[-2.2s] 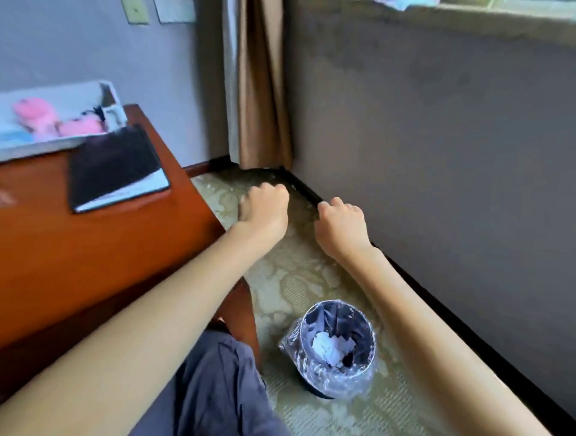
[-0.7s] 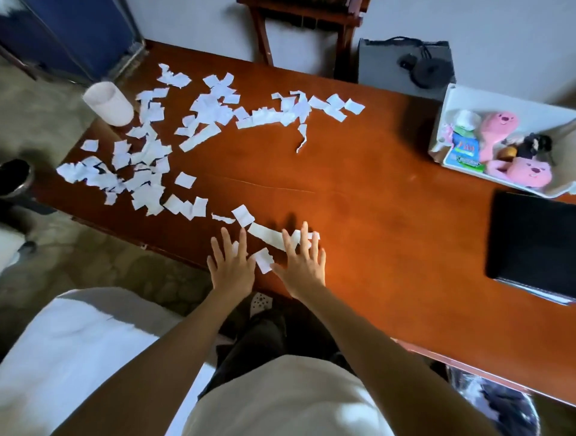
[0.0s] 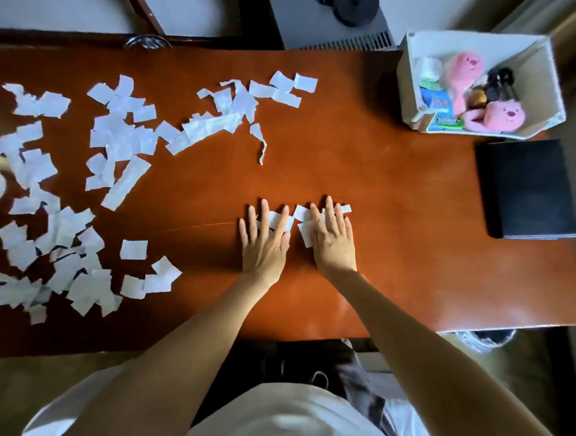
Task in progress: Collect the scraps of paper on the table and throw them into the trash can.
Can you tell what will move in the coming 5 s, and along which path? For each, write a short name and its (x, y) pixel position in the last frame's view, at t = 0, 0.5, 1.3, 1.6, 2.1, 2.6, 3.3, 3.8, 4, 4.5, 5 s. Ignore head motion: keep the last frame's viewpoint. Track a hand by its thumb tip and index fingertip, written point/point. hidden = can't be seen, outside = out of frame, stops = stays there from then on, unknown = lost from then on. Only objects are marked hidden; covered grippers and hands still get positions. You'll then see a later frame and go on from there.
pile of white paper scraps: (299, 221) (104, 199) (47, 267) (103, 255) (242, 223) (329, 206) (350, 206) (350, 206) (350, 206) (155, 173) (148, 163)
left hand: (286, 236)/(282, 218) (199, 237)/(193, 210) (15, 290)/outside (88, 281)/(64, 250) (218, 237)/(213, 212) (314, 210)/(305, 186) (64, 232)/(63, 214) (23, 237)/outside (59, 243)/(51, 214) (41, 153)/(40, 134) (56, 114)/(44, 94)
right hand: (320, 229)/(315, 204) (237, 237)/(235, 206) (56, 294)/(76, 257) (94, 271)/(98, 239) (248, 229)/(255, 214) (333, 203)/(330, 189) (120, 219)/(118, 192) (49, 227)/(21, 198) (74, 225)/(50, 197) (79, 141)/(79, 125) (92, 117)/(93, 97)

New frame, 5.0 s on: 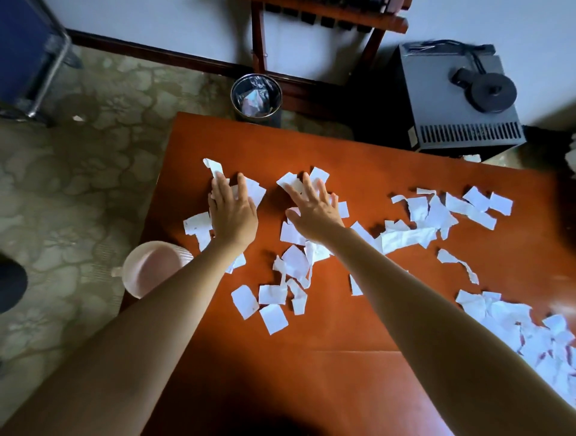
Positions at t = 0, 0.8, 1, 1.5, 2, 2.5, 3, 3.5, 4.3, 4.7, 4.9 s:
pile of white paper scraps: (284, 229) (279, 275) (279, 277) (282, 287) (315, 285) (488, 329) (575, 356) outside (549, 343) (570, 363) outside
left hand: (249, 196)/(237, 171) (240, 235)/(217, 211) (237, 243)/(218, 218) (279, 322)/(262, 275) (306, 298)/(300, 257) (434, 314)/(423, 280) (538, 338)/(519, 306) (498, 258)/(487, 234) (472, 253)/(459, 231) outside/(528, 291) outside/(523, 309)
right hand: (287, 207)/(285, 182) (299, 267)/(296, 240) (298, 270)/(295, 241) (295, 288)/(294, 254) (328, 302)/(320, 273) (459, 328)/(446, 304) (570, 344)/(548, 329) (538, 283)/(523, 261) (506, 262)/(494, 237) (553, 303)/(541, 277) outside/(569, 293)

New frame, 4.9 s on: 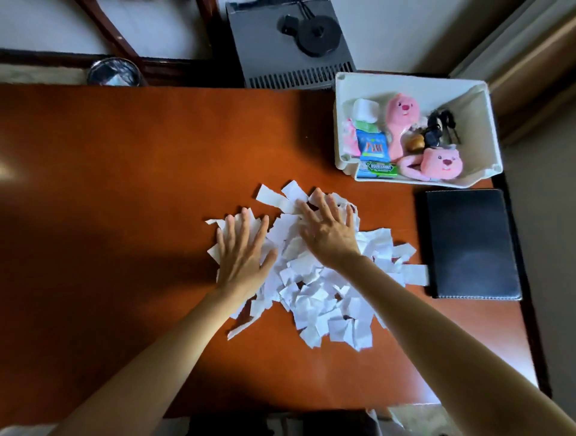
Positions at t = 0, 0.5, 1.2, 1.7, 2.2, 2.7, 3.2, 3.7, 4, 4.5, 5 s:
pile of white paper scraps: (311, 270) (343, 282) (343, 280) (349, 295) (347, 264) (338, 249) (329, 234) (300, 224) stops
bunch of white paper scraps: hidden hidden hidden hidden hidden hidden (359, 259) (366, 249) (381, 263) (420, 291) outside
left hand: (278, 242)/(264, 222) (320, 251)/(301, 218) (309, 299)/(293, 272) (351, 346)/(354, 316) (359, 323)/(352, 293) (361, 311)/(352, 280) (356, 292)/(345, 271) (353, 269)/(344, 250) (357, 275)/(356, 294) (417, 315)/(411, 320) outside
right hand: (302, 223)/(300, 197) (356, 245)/(350, 220) (374, 296)/(360, 268) (367, 370)/(378, 322) (384, 325)/(389, 301) (378, 325)/(378, 292) (403, 294)/(396, 292) (424, 275)/(420, 292) (454, 285)/(451, 303) (484, 318)/(494, 352) outside

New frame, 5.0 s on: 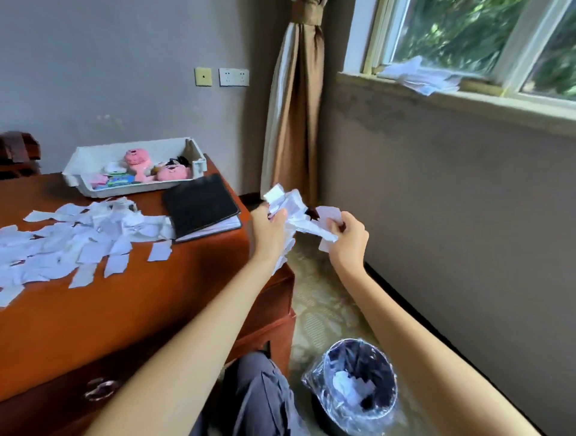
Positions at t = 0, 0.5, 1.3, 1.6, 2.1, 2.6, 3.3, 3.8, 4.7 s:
pile of white paper scraps: (76, 241) (76, 241) (76, 241) (76, 241) (76, 241) (76, 241) (76, 241) (78, 241) (93, 238)
bunch of white paper scraps: (299, 220) (384, 300) (355, 374) (356, 380) (352, 387) stops
left hand: (281, 211)/(286, 217) (376, 287)/(376, 296) (345, 351)/(348, 351) (346, 355)/(348, 355) (337, 354)/(344, 345) (344, 281)/(346, 278) (86, 272)/(80, 245) (66, 264)/(12, 248) (19, 259)/(31, 250)
right hand: (337, 222)/(335, 232) (417, 305)/(406, 308) (386, 383)/(379, 385) (381, 384)/(374, 381) (374, 378)/(368, 376) (386, 312)/(382, 312) (149, 266)/(150, 246) (84, 258)/(111, 214) (60, 287)/(75, 247)

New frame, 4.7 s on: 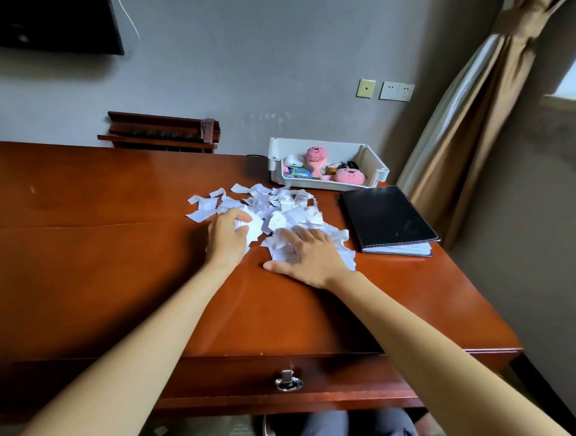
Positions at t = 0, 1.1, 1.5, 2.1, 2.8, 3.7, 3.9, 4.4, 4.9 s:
pile of white paper scraps: (275, 220) (250, 215) stops
handful of white paper scraps: (248, 227) (291, 198) (347, 202) (559, 338) outside outside outside stops
handful of white paper scraps: (311, 247) (337, 217) (400, 215) outside outside outside outside stops
left hand: (240, 224)/(248, 219) (286, 205)/(286, 197) (349, 210)/(347, 211) outside outside outside outside (532, 422)/(532, 404) (502, 279)/(489, 266)
right hand: (266, 261)/(278, 227) (345, 198)/(346, 195) (420, 198)/(410, 197) outside outside outside outside outside outside/(570, 304)

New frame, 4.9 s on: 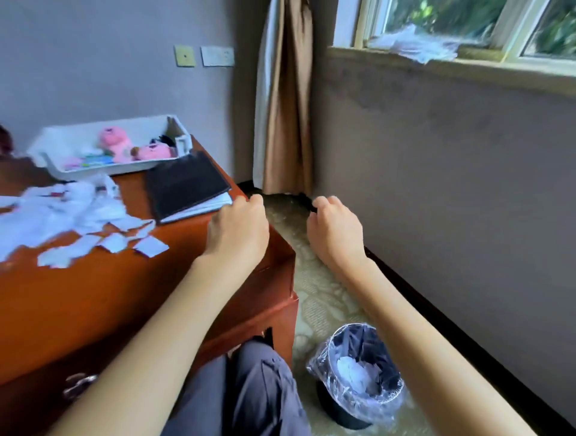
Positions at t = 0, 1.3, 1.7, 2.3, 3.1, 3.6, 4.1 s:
pile of white paper scraps: (63, 218) (111, 216) (107, 217) (78, 219) (78, 219) hidden hidden
handful of white paper scraps: hidden (7, 237) (12, 231) (24, 205) (324, 216) (391, 299) (359, 343)
handful of white paper scraps: hidden (59, 218) (73, 209) (105, 193) (358, 216) (412, 306) (379, 346)
left hand: (257, 206)/(254, 199) (40, 240)/(20, 222) (12, 232)/(19, 229) (28, 198)/(32, 190) (312, 215)/(315, 223) (378, 293)/(376, 298) (350, 333)/(351, 334)
right hand: (321, 211)/(317, 208) (87, 231)/(104, 220) (114, 207)/(123, 209) (161, 192)/(153, 175) (374, 213)/(364, 206) (419, 310)/(406, 306) (390, 344)/(385, 343)

